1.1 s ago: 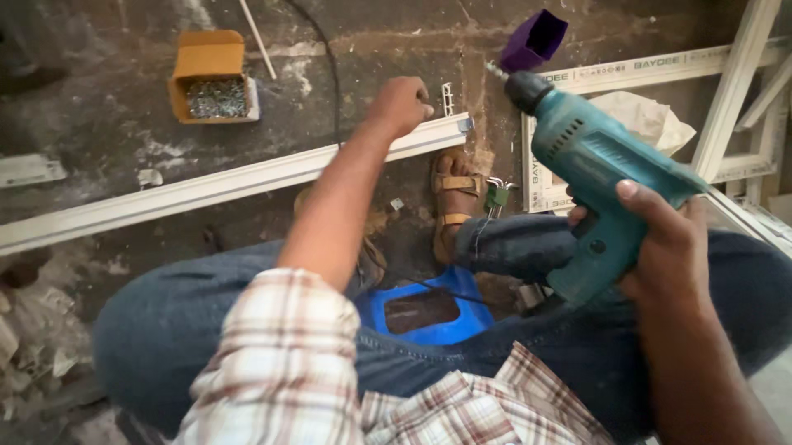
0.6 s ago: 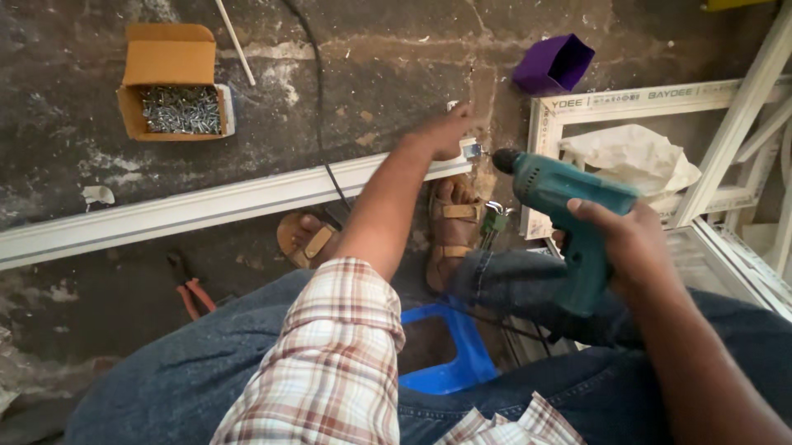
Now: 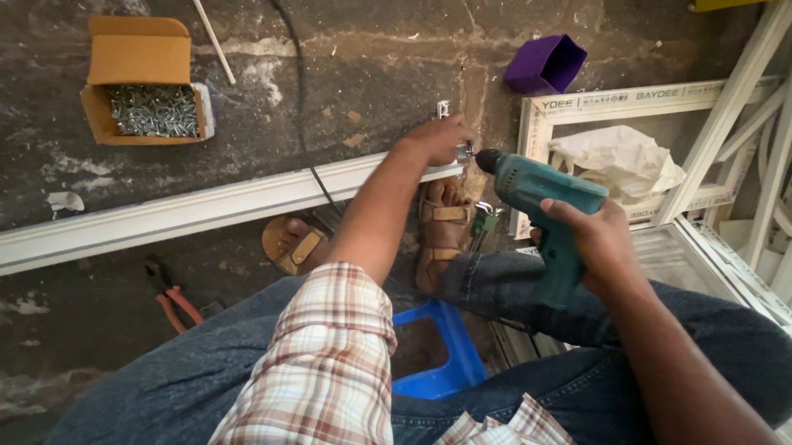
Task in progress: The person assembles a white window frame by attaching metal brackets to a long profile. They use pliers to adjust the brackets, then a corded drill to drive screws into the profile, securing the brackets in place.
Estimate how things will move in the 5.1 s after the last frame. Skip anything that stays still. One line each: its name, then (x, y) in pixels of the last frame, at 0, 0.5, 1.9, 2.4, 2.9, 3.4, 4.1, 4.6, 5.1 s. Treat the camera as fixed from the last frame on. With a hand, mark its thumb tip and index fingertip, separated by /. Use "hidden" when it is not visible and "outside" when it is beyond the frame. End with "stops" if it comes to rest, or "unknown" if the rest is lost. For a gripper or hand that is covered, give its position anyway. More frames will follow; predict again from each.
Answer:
teal corded drill: (551, 200) (545, 195) (536, 182) (531, 174) (527, 169) (534, 170) (445, 237) (443, 230) (443, 230)
left hand: (453, 153)/(477, 147) (451, 153)/(478, 148) (474, 151)/(485, 133) (459, 149)/(488, 140) (457, 152)/(487, 140) (485, 144)/(488, 127) (470, 160)/(491, 136) (463, 157)/(487, 140) (457, 157)/(487, 138)
right hand: (548, 204)/(554, 196) (539, 203)/(546, 195) (526, 199)/(538, 179) (524, 195)/(544, 165) (524, 192)/(543, 160) (523, 183)/(534, 177) (425, 236)/(420, 237) (451, 136)/(452, 139) (454, 141)/(460, 135)

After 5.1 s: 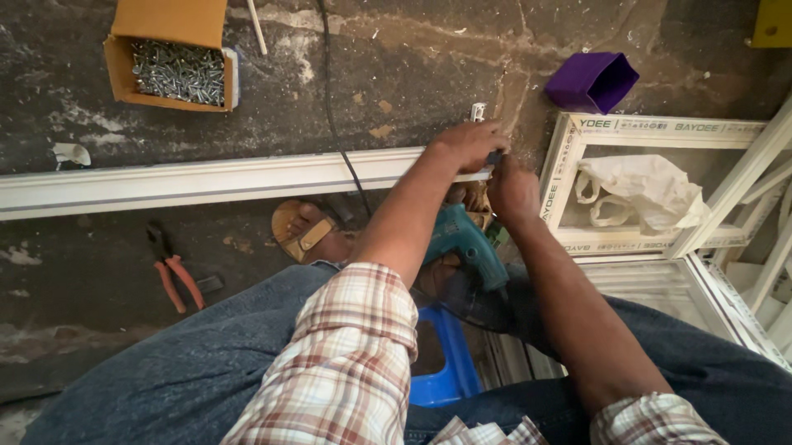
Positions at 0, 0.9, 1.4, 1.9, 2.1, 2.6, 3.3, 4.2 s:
teal corded drill: (460, 237) (460, 237) (461, 245) (437, 244) (436, 265) (582, 349) (680, 323) (647, 332)
left hand: (482, 162)/(515, 147) (491, 164)/(515, 147) (491, 158)/(516, 148) (470, 64)/(464, 62) outside (188, 71)/(194, 44) (437, 79)/(438, 37) (469, 117)/(452, 108)
right hand: (485, 147)/(492, 142) (483, 134)/(484, 150) (432, 201)/(446, 200) (425, 267)/(443, 218) (443, 287)/(472, 219) (574, 364)/(603, 296) (656, 361)/(688, 288) (615, 373)/(690, 310)

